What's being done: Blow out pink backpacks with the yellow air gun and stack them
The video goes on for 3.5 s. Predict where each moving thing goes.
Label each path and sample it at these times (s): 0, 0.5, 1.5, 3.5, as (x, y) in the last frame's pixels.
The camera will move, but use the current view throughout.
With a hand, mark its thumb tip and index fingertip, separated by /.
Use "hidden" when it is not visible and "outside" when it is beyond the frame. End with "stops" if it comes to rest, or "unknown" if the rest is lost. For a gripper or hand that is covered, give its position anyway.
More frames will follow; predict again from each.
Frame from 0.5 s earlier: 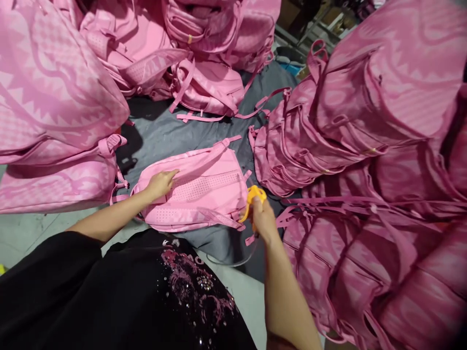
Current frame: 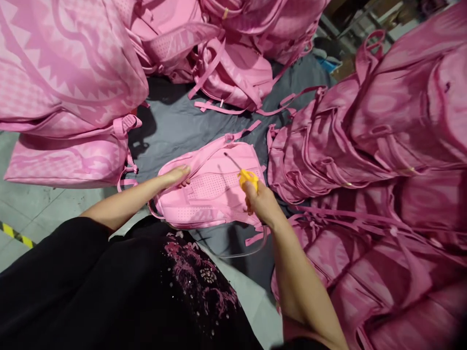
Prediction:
yellow air gun: (248, 180) (289, 228) (218, 265) (205, 259)
left hand: (194, 168)/(195, 173) (192, 219)/(207, 210) unknown
right hand: (237, 190)/(235, 198) (276, 232)/(272, 237) (217, 270)/(218, 271) (209, 266)/(210, 267)

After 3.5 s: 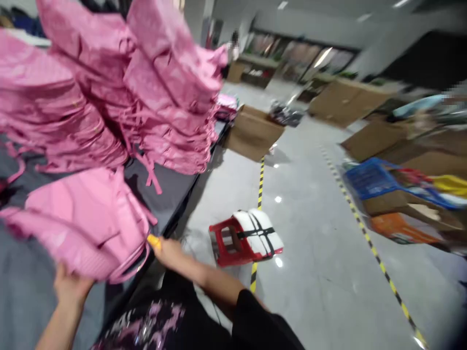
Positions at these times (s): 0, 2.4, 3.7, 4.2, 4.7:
yellow air gun: (154, 242) (179, 237) hidden (151, 193) (165, 217)
pink patterned backpack: hidden (118, 205) (112, 210) (100, 210) (104, 206)
right hand: (158, 239)/(164, 236) (183, 244)/(184, 242) unknown

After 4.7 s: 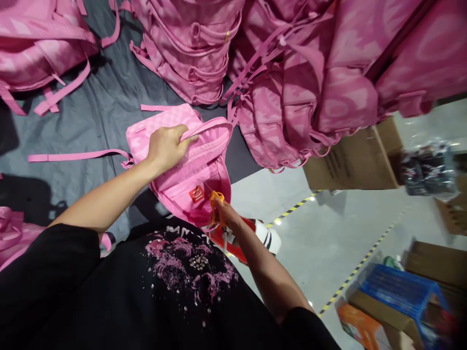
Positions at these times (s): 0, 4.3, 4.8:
yellow air gun: (217, 199) outside (231, 173)
pink patterned backpack: (184, 163) outside outside
left hand: (197, 135)/(185, 144) outside unknown
right hand: (211, 197)/(206, 207) outside (227, 173)/(226, 173)

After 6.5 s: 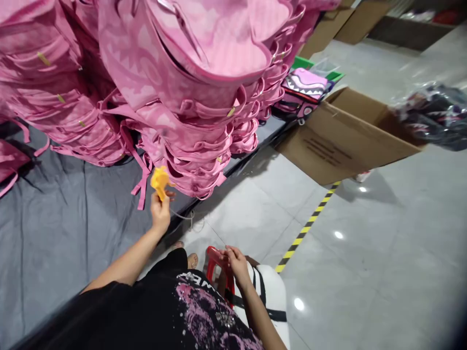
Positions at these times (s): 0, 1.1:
left hand: (168, 195)/(167, 192) (304, 155)/(296, 158)
right hand: (225, 246)/(224, 247) (361, 148)/(350, 151)

